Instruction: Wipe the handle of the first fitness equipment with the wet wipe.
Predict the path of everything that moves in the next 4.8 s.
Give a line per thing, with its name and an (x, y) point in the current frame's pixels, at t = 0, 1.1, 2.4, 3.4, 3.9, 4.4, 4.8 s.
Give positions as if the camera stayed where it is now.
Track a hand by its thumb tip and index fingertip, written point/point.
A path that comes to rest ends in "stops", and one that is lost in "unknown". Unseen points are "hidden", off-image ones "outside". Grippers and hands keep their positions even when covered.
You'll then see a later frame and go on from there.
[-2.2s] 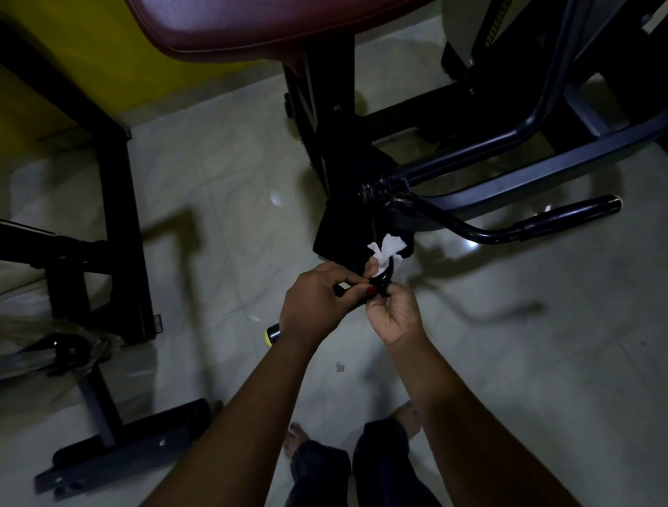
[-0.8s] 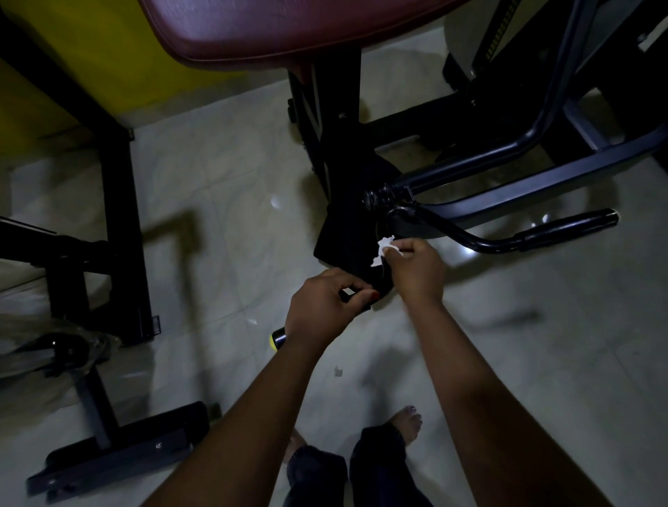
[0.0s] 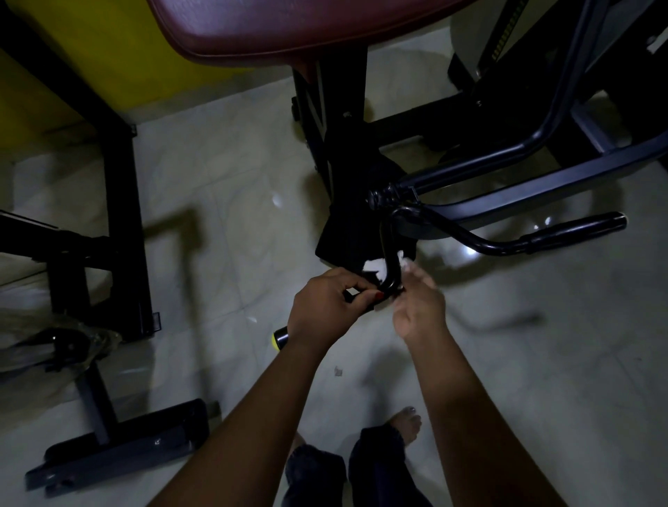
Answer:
white wet wipe: (382, 267) (378, 256) (380, 222) (393, 228) (374, 223) (393, 213) (405, 207)
left hand: (379, 291)/(373, 290) (374, 286)/(381, 274) (373, 286)/(383, 274) (373, 286)/(383, 273) (375, 285)/(383, 273) (375, 281)/(380, 278) (405, 258)/(379, 250)
right hand: (400, 263)/(396, 254) (395, 243)/(385, 244) (384, 232)/(378, 233) (392, 229)/(387, 223) (384, 232)/(376, 227) (391, 218)/(391, 219) (407, 230)/(404, 213)

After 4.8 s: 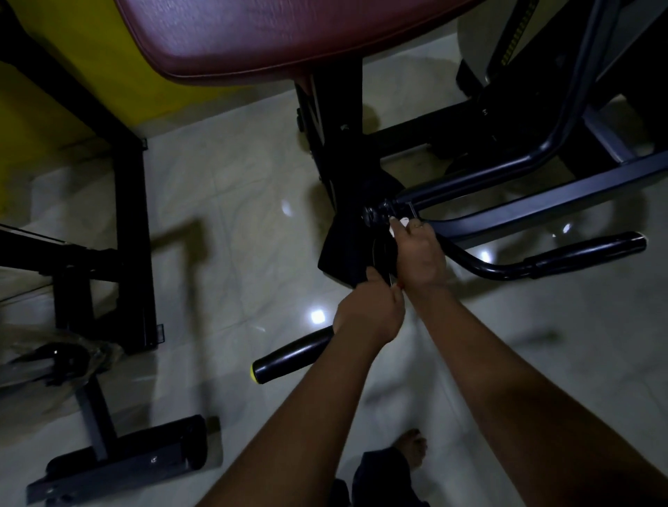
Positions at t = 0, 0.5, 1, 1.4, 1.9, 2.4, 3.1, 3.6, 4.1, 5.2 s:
white wet wipe: (401, 224) (412, 233) (410, 216) (419, 239) (419, 225) (419, 236) (442, 268) (436, 260) (430, 251) (442, 250)
left hand: (397, 281)/(371, 271) (392, 276)/(366, 258) (392, 274)/(368, 260) stops
right hand: (404, 249)/(400, 230) (422, 237)/(416, 234) (425, 257)/(416, 249) (419, 222)/(420, 230) (424, 229)/(426, 221) (442, 235)/(432, 224) (451, 246)/(449, 246) (432, 240)/(429, 244) (433, 234)/(436, 235) (460, 276)/(463, 251)

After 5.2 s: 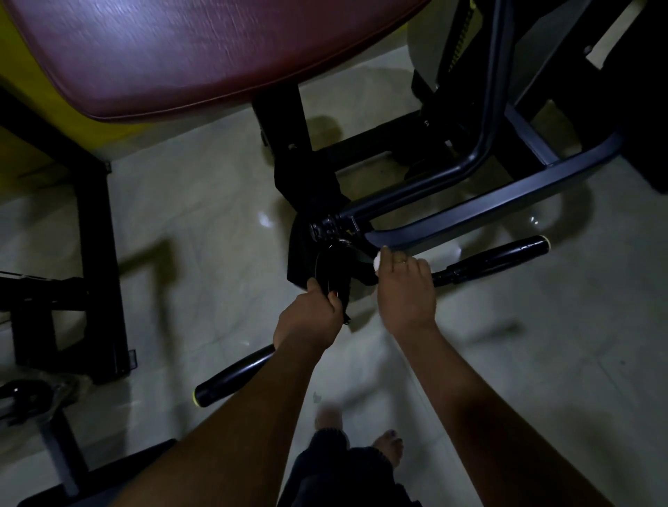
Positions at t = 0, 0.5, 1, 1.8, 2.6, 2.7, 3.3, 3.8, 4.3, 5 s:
white wet wipe: (378, 261) (394, 266) (420, 276) (444, 267) (425, 269) (439, 296) (438, 289) (447, 281) (450, 285) (473, 248)
left hand: (331, 287)/(313, 279) (332, 288)/(314, 279) (332, 289)/(315, 282) (359, 302)/(375, 255) (383, 300)/(410, 255) (387, 298)/(415, 259) (427, 285)/(419, 273) (421, 281)/(418, 270) (432, 291)/(439, 267) (432, 283)/(435, 266)
right hand: (395, 285)/(397, 261) (401, 276)/(410, 276) (421, 294)/(414, 268) (431, 292)/(441, 272) (421, 294)/(431, 277) (432, 294)/(440, 285) (429, 293)/(440, 290) (447, 279)/(453, 275) (447, 281)/(448, 274) (470, 279)/(460, 258)

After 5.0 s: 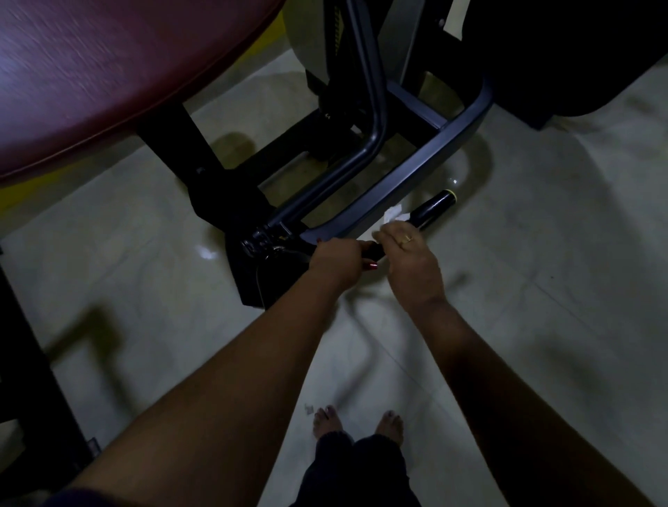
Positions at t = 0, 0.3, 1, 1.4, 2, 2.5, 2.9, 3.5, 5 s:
white wet wipe: (394, 217) (402, 221) (420, 227) (382, 227) (415, 242) (430, 221) (443, 202) (379, 233) (441, 220)
left hand: (369, 261)/(369, 244) (367, 262)/(365, 246) (375, 264)/(380, 222) (369, 264)/(376, 211) (373, 264)/(384, 222) (373, 263)/(387, 217) (371, 264)/(386, 217) (371, 263)/(372, 237) (384, 244)/(382, 245)
right hand: (399, 246)/(386, 230) (396, 249)/(382, 239) (415, 243)/(417, 230) (386, 257)/(378, 239) (407, 245)/(415, 234) (434, 220)/(437, 218) (433, 214)/(431, 202) (391, 241)/(385, 238) (439, 222)/(434, 216)

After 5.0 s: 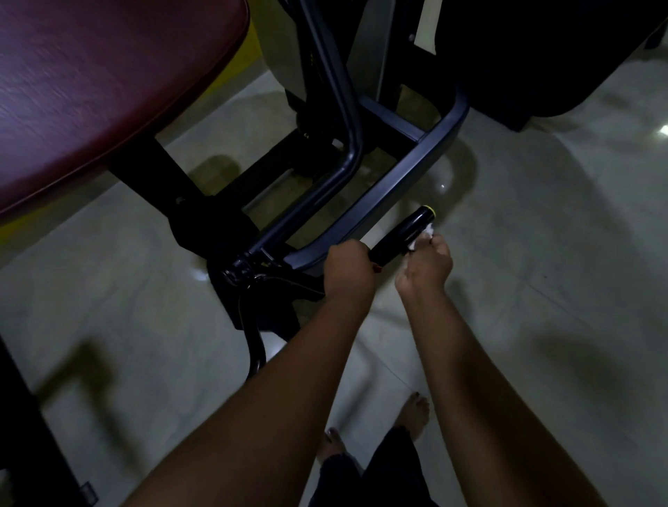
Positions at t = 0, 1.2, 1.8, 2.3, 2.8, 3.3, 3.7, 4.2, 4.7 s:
white wet wipe: (422, 236) (412, 235) (409, 216) (412, 212) (414, 208) (429, 204) (421, 225) (415, 205) (399, 260)
left hand: (365, 266)/(364, 266) (368, 260)/(365, 252) (367, 264)/(375, 219) (362, 263)/(347, 224) (368, 257)/(387, 218) (364, 260)/(386, 220) (367, 257)/(387, 217) (367, 257)/(388, 217) (368, 259)/(382, 219)
right hand: (420, 239)/(415, 233) (409, 232)/(416, 222) (415, 223)/(403, 219) (380, 238)/(378, 238) (437, 239)/(413, 219) (435, 237)/(423, 211) (427, 226)/(416, 220) (423, 204)/(412, 202) (395, 254)/(396, 239)

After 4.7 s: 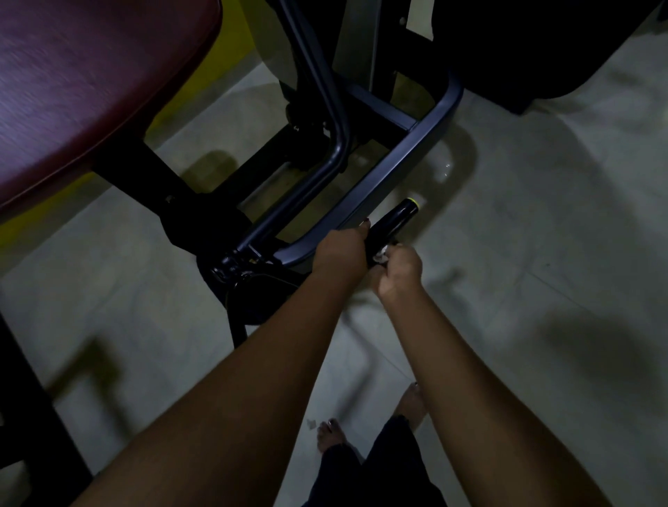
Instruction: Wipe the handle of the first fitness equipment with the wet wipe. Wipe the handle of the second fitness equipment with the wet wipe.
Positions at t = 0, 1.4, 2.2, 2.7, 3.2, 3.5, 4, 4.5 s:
white wet wipe: (384, 254) (375, 224) (368, 228) (428, 215) outside outside hidden outside
left hand: (352, 254)/(366, 213) (357, 261)/(345, 238) (355, 260)/(352, 246) (427, 232)/(427, 201) outside outside outside outside
right hand: (380, 248)/(380, 233) (387, 249)/(369, 229) (376, 262)/(359, 235) (446, 214)/(436, 195) outside outside unknown

